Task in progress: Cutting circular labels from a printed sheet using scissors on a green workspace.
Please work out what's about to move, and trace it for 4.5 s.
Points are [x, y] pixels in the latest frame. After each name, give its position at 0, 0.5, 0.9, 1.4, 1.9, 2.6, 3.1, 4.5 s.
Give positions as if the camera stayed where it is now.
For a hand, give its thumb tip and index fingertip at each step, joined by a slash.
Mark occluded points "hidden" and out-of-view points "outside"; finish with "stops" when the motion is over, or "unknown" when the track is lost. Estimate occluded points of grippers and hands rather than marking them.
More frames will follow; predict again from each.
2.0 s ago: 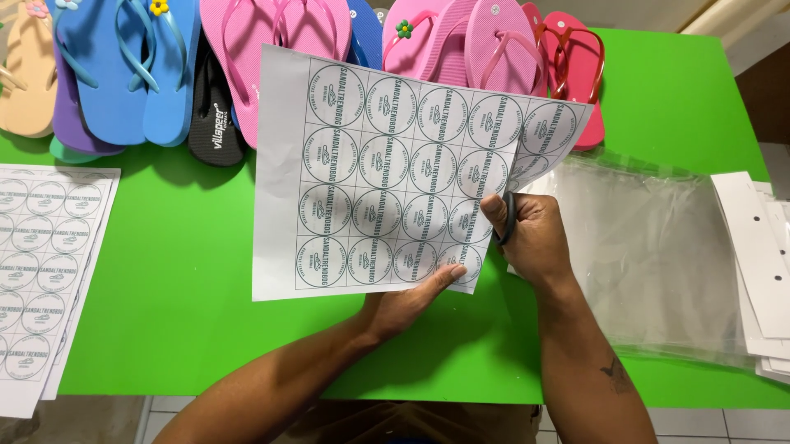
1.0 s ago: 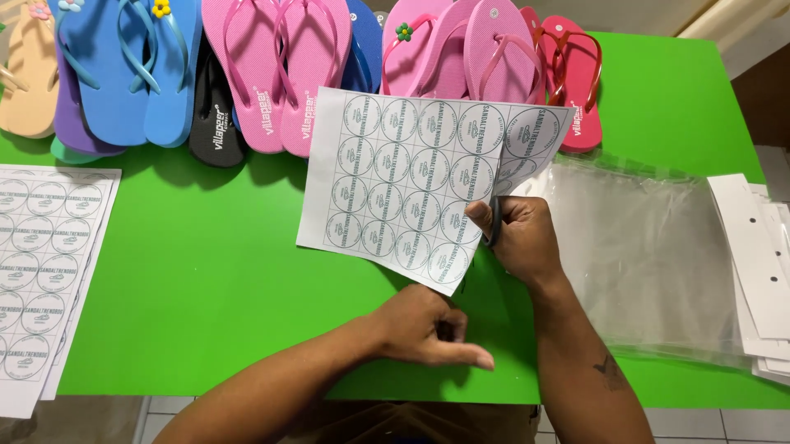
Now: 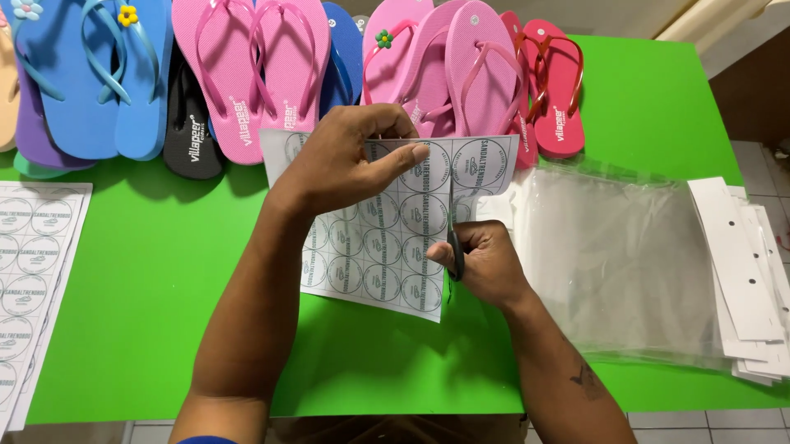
printed sheet of circular labels: [368, 224] [350, 238] [355, 238] [359, 239] [359, 240] [363, 249] [362, 248] [362, 254]
left hand: [422, 150]/[416, 154] [419, 167]/[414, 173] [416, 166]/[416, 167] [421, 166]/[418, 169] [415, 165]/[417, 166] [421, 175]/[422, 176] [419, 177]/[420, 175] [423, 185]/[425, 179]

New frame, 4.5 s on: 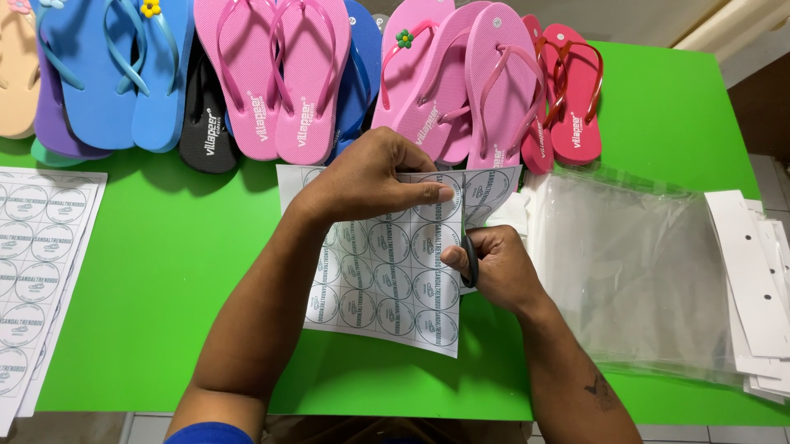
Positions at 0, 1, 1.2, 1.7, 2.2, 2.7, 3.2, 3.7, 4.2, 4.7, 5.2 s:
black-handled scissors: [467, 242] [466, 239] [466, 239] [464, 239] [465, 239] [464, 238] [488, 215] [499, 210] [498, 208] [530, 200] [524, 199]
printed sheet of circular labels: [375, 257] [376, 255] [376, 252] [371, 260] [371, 261] [371, 261] [370, 260] [353, 282] [217, 303] [220, 335] [220, 335]
left hand: [439, 189]/[441, 183] [438, 187]/[442, 178] [450, 181]/[451, 174] [452, 192]/[451, 192] [452, 192]/[448, 190] [451, 189]/[448, 189] [441, 183]/[438, 188] [415, 165]/[407, 170] [299, 208]/[277, 206] [361, 206]/[351, 213] [427, 216]/[421, 225]
right hand: [440, 248]/[472, 278] [440, 246]/[470, 277] [441, 245]/[472, 276] [439, 248]/[471, 278] [439, 247]/[470, 280] [438, 246]/[467, 278] [460, 212]/[458, 250] [478, 200]/[467, 237] [474, 198]/[464, 236] [519, 184]/[485, 215] [509, 182]/[479, 214]

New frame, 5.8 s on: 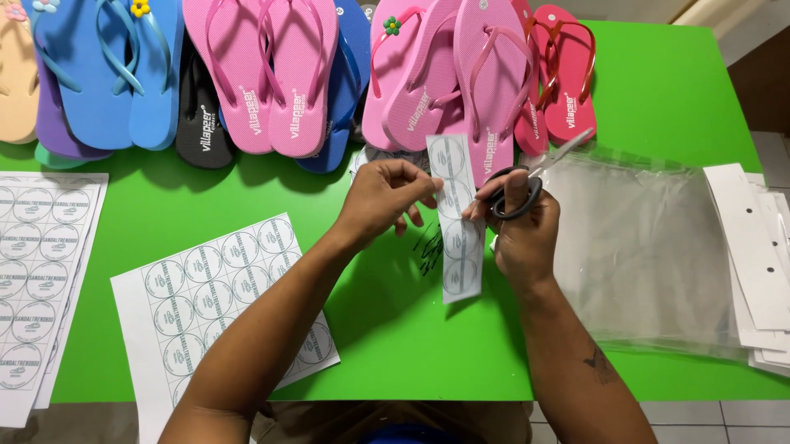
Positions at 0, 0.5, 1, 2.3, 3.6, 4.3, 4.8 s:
black-handled scissors: [531, 178] [519, 180] [514, 183] [525, 183] [452, 217] stops
strip of four circular labels: [458, 217] [407, 126] [427, 158] [389, 171] [370, 157] stops
left hand: [439, 183]/[432, 188] [367, 117]/[366, 126] [448, 179]/[443, 176] [448, 186]/[448, 184] [433, 161]/[432, 156] stops
right hand: [522, 167]/[478, 196] [465, 181]/[499, 156] [458, 190]/[500, 156] [475, 191]/[509, 152] [430, 222]/[435, 262] [431, 219]/[438, 258] [430, 216]/[441, 259]

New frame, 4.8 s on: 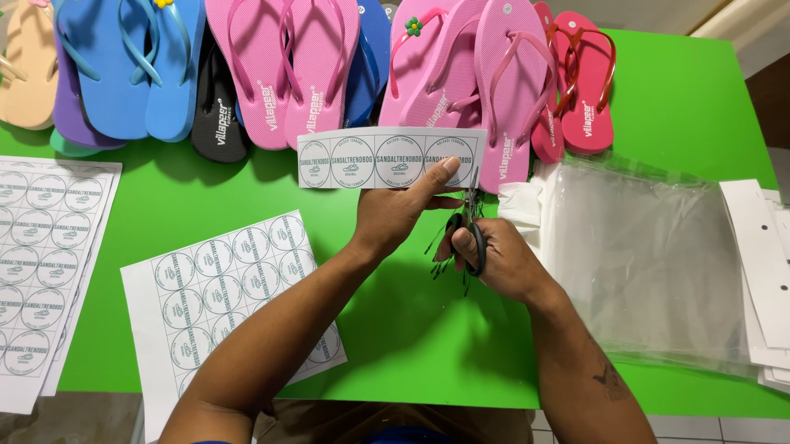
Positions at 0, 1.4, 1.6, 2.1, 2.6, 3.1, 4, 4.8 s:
right hand: [448, 220]/[456, 263] [442, 228]/[444, 265] [441, 229]/[445, 265] [440, 229]/[446, 266] [439, 230]/[448, 266] [435, 232]/[445, 267] [447, 226]/[449, 263] [444, 226]/[448, 262]

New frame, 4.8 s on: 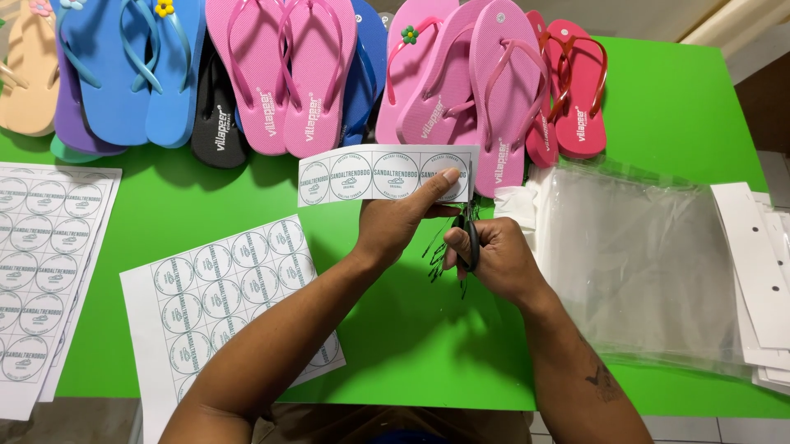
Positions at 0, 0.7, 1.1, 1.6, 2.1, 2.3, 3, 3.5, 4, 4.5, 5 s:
black-handled scissors: [469, 224] [468, 224] [469, 222] [475, 219] [475, 218] [475, 219] [475, 218] [477, 218] [477, 219] [478, 220] [520, 207]
strip of four circular labels: [388, 173] [386, 173] [387, 174] [393, 176] [392, 177] [393, 177] [390, 177] [392, 180] [391, 180] [390, 181] [362, 166]
left hand: [456, 179]/[440, 167] [455, 177]/[441, 165] [455, 177]/[441, 162] [466, 186]/[445, 175] [463, 182]/[444, 179] [463, 182]/[446, 180] [471, 170]/[452, 182] [469, 185]/[449, 184] [470, 182]/[451, 182] [474, 187]/[452, 178] [413, 154]/[397, 147]
right hand: [441, 229]/[445, 264] [440, 229]/[446, 264] [439, 229]/[447, 265] [449, 224]/[452, 261] [448, 225]/[452, 262] [448, 225]/[452, 261] [445, 225]/[453, 262] [450, 222]/[455, 261] [450, 221]/[455, 262] [449, 224]/[457, 264] [548, 205]/[467, 218]

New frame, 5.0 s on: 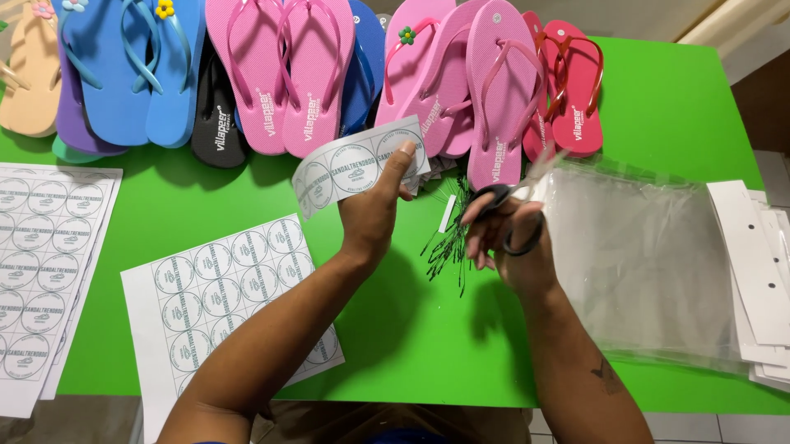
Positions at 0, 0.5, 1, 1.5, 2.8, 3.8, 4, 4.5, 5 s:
black-handled scissors: [516, 205] [548, 203] [566, 198] [565, 200] [462, 224] stops
strip of four circular labels: [360, 165] [390, 181] [420, 171] [423, 171] [415, 159] stops
left hand: [410, 152]/[395, 146] [464, 194]/[456, 205] [454, 174]/[443, 213] [465, 174]/[456, 204] [448, 163]/[449, 165] stops
right hand: [544, 202]/[464, 216] [486, 199]/[513, 180] [508, 182]/[540, 175] [510, 180]/[544, 175] [445, 234]/[439, 259] [444, 227]/[440, 257] stops

